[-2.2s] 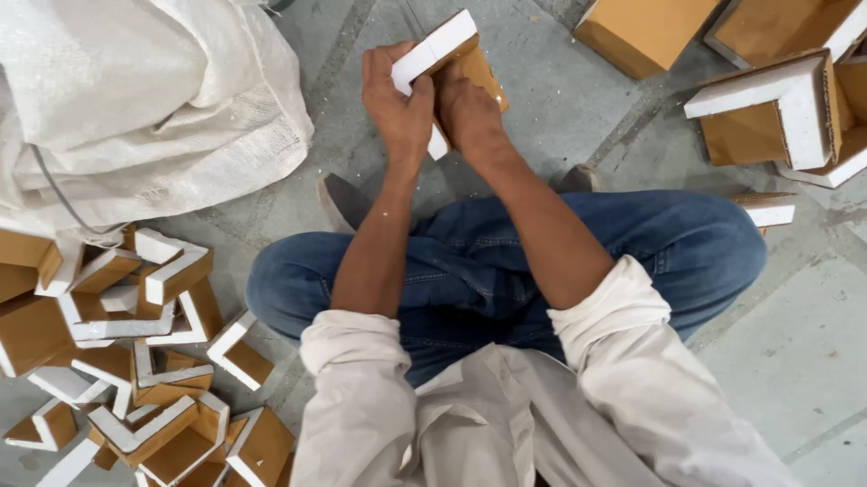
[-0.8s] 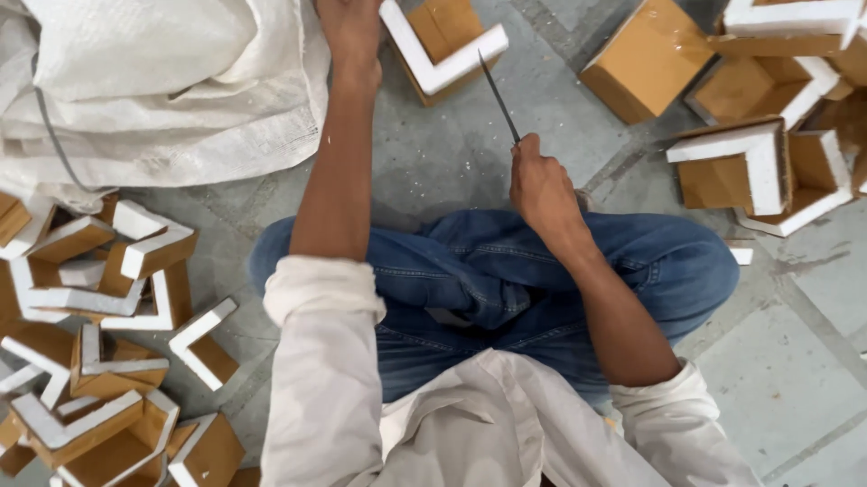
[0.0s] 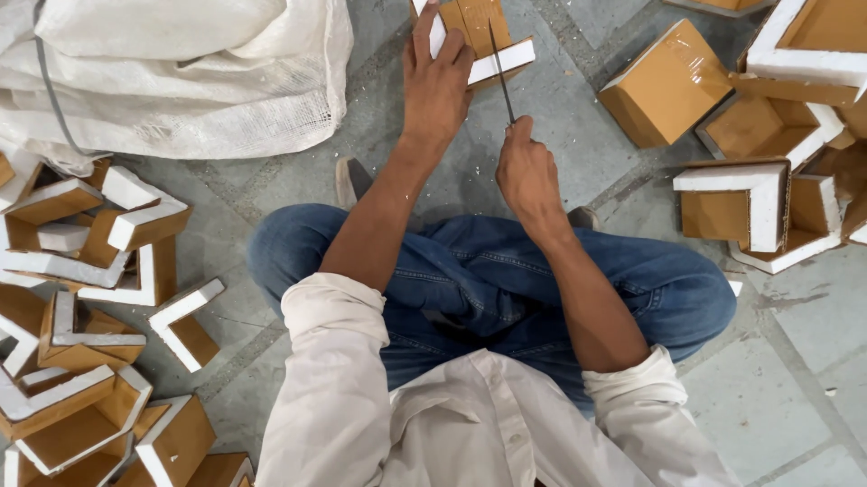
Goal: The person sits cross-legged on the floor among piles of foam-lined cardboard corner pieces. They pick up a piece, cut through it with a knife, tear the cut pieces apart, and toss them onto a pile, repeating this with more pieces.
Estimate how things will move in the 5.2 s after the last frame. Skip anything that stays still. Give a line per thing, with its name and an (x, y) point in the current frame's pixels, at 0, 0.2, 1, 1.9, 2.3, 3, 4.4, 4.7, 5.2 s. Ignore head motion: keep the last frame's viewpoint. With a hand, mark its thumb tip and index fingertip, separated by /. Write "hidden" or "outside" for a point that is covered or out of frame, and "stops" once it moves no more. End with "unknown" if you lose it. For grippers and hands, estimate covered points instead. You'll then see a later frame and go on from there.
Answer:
knife with pale handle: (505, 95) (502, 94) (496, 85) (492, 109) (491, 116) (488, 111) (469, 108) (490, 135) (513, 159)
foam-lined cardboard corner piece: (474, 41) (475, 44) (480, 45) (485, 54) (484, 62) (484, 61) (476, 58) (442, 30) (547, 82)
left hand: (464, 85)/(467, 56) (467, 82)/(469, 57) (465, 87)/(469, 58) (460, 79)/(466, 65) (457, 85)/(464, 65) (458, 89)/(460, 69) (458, 82)/(456, 63) (438, 51)/(417, 8) (519, 108)/(523, 107)
right hand: (506, 134)/(517, 136) (504, 135)/(515, 137) (498, 127)/(507, 116) (497, 152)/(501, 139) (495, 135)/(491, 146) (495, 122)/(486, 146) (482, 121)/(478, 141) (502, 154)/(505, 178) (623, 89)/(614, 72)

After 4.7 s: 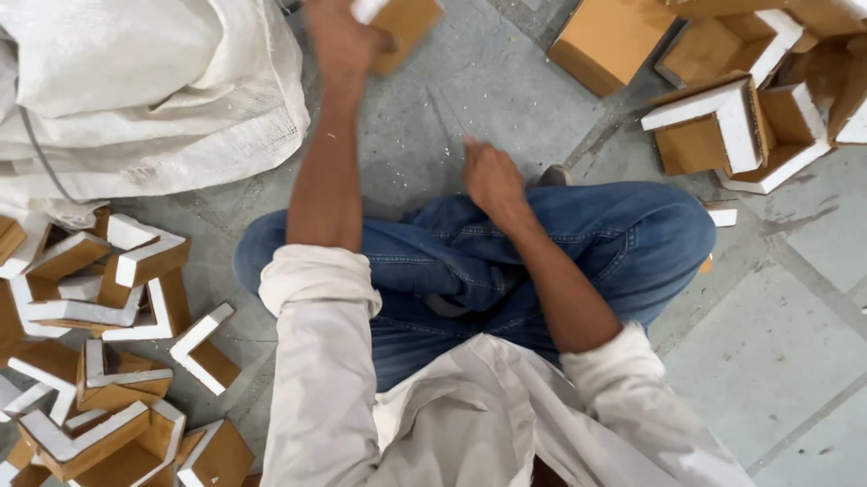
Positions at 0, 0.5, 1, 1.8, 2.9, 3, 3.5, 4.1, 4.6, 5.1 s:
knife with pale handle: (457, 124) (482, 145) (482, 145) (482, 145) (482, 145) (482, 145) (482, 145) (482, 145) (547, 88) (511, 99)
foam-lined cardboard corner piece: (396, 27) (491, 59) (501, 60) (463, 60) (430, 77) (486, 77) (701, 33) hidden hidden hidden
L-shaped foam and cardboard offcut: hidden hidden (572, 95) (623, 74) (130, 344) (212, 359) stops
foam-lined cardboard corner piece: (131, 455) (131, 455) (131, 455) (131, 455) (131, 455) (131, 455) (131, 455) (131, 455) (131, 455) outside
left hand: (394, 48)/(369, 9) (465, 85)/(468, 84) (475, 101)/(485, 102) (470, 131)/(453, 86) (526, 99)/(514, 50) (527, 92)/(516, 54) (532, 141)/(539, 60) (230, 283)/(211, 278) (182, 413)/(157, 421) (150, 418)/(91, 474)
right hand: (470, 142)/(479, 166) (569, 57)/(564, 45) (536, 88)/(532, 75) (606, 78)/(566, 98) (326, 149)/(301, 43) (442, 113)/(451, 19) (676, 83)/(707, 53) (629, 74)/(645, 55) (545, 92)/(553, 84) (525, 120)/(537, 115)

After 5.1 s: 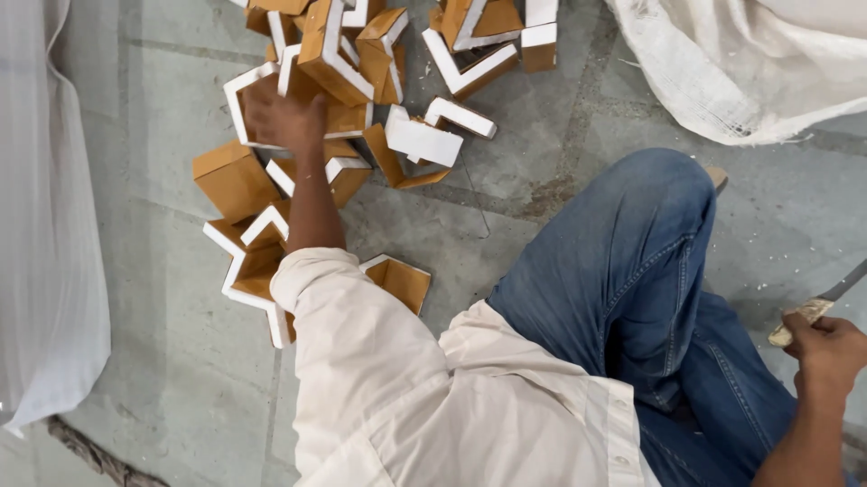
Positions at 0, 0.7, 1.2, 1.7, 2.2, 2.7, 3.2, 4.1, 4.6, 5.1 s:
knife with pale handle: (826, 300) outside outside outside outside outside outside outside outside outside
foam-lined cardboard corner piece: (322, 106) (282, 1) outside outside outside outside outside outside outside outside
left hand: (320, 99)/(256, 77) (256, 31)/(207, 5) outside (769, 271)/(803, 222) outside (865, 215)/outside outside outside outside (866, 217)/outside
right hand: (788, 315)/(796, 323) (850, 341)/(862, 348) outside outside outside outside/(856, 274) outside/(863, 277) (849, 272)/(855, 280) (833, 267)/(840, 276) (832, 250)/(860, 257)

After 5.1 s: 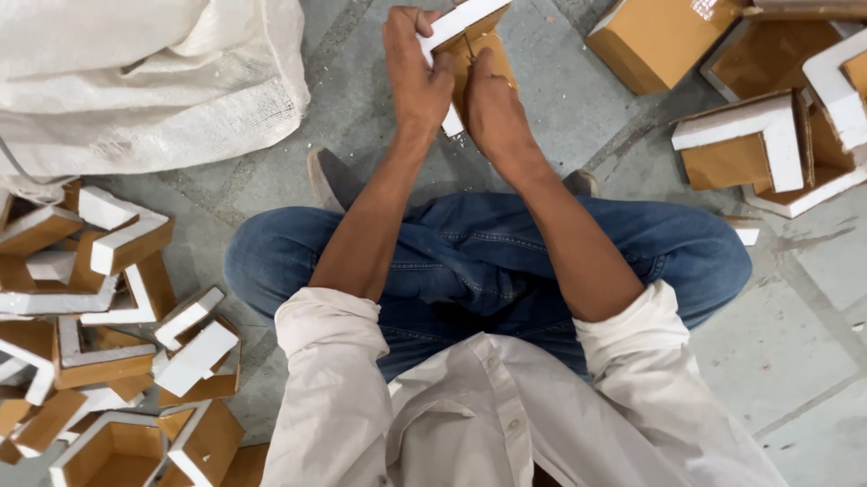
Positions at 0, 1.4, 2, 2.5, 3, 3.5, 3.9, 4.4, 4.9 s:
knife with pale handle: (470, 51) hidden (496, 137) (511, 80) (496, 73) (490, 64) (481, 51) (475, 67) (478, 85)
foam-lined cardboard corner piece: (469, 61) (465, 60) (468, 49) (452, 12) (456, 14) (453, 10) (455, 14) (451, 14) (455, 26)
left hand: (437, 58)/(426, 31) (432, 55)/(438, 22) (423, 5)/outside (441, 15)/outside (459, 71)/(451, 46) (446, 54)/(453, 43) (449, 64)/(452, 44) (443, 64)/(445, 42) (442, 68)/(447, 49)
right hand: (469, 83)/(487, 60) (443, 74)/(460, 55) (505, 171)/(513, 164) (513, 116)/(523, 119) (501, 116)/(512, 118) (496, 109)/(509, 105) (488, 90)/(499, 84) (486, 111)/(491, 93) (482, 116)/(488, 113)

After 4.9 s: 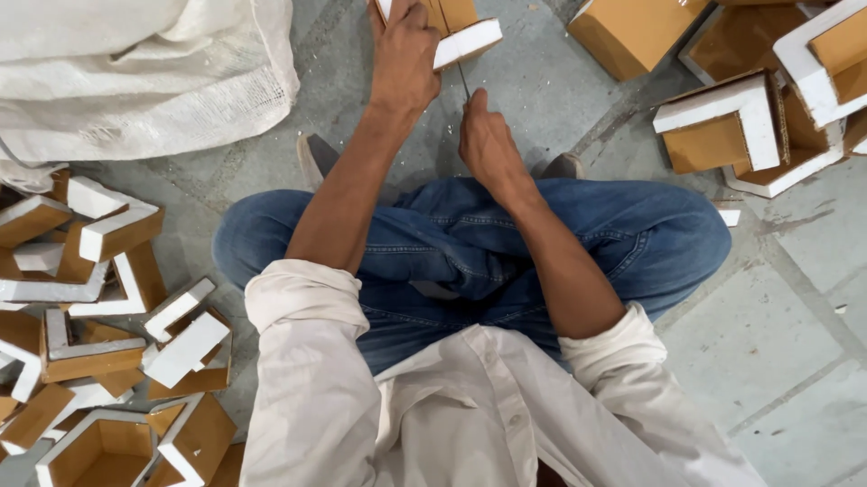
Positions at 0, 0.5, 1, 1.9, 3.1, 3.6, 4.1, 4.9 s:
knife with pale handle: (463, 84) (452, 68) (451, 82) (556, 59) hidden hidden (498, 117) (498, 117)
foam-lined cardboard corner piece: (440, 27) (433, 18) (429, 24) outside (532, 40) (530, 23) (487, 14) (487, 49)
L-shaped foam and cardboard offcut: hidden hidden hidden hidden (593, 65) (605, 62) (641, 50) (643, 35)
left hand: (429, 68)/(432, 49) (427, 65)/(430, 43) (427, 68)/(430, 50) (414, 33)/(414, 5) (489, 108)/(510, 79) (490, 111)/(515, 81) (490, 103)/(484, 55) (499, 100)/(484, 54)
right hand: (468, 114)/(474, 111) (454, 98)/(461, 78) (454, 105)/(459, 99) (541, 100)/(560, 85) (576, 73)/(568, 51) (584, 78)/(577, 54) (636, 67)/(592, 82) (666, 49)/(633, 48)

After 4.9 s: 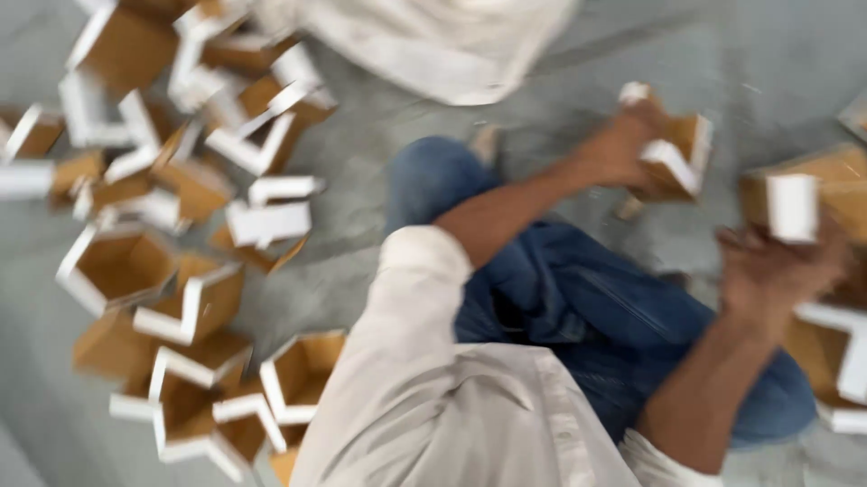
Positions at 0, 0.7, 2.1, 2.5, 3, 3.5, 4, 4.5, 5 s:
knife with pale handle: (631, 206) (631, 206) (657, 169) (657, 202) (676, 188) (722, 159) (725, 159) (681, 151) (675, 152)
foam-lined cardboard corner piece: (667, 146) (690, 140) hidden hidden hidden hidden hidden hidden hidden
L-shaped foam and cardboard offcut: (802, 203) hidden hidden (126, 246) (126, 246) hidden hidden hidden hidden
foam-lined cardboard corner piece: (192, 298) (192, 298) (192, 298) (192, 298) (226, 311) (277, 130) (677, 88) (667, 92) (670, 88)
left hand: (652, 188)/(660, 148) (664, 197)/(683, 153) (627, 153)/(639, 129) (329, 246)/(320, 232) (254, 314)/(222, 308) (346, 199)/(297, 162) (635, 139)/(669, 100) (619, 129)/(648, 113) (622, 126)/(647, 115)
right hand: (830, 219)/(797, 206) (684, 171)/(759, 120) (631, 188)/(656, 191) (651, 200)/(664, 217) (681, 189)/(681, 187) (712, 192)/(714, 185) (698, 194)/(706, 193) (666, 194)/(675, 187) (652, 200)/(666, 194)

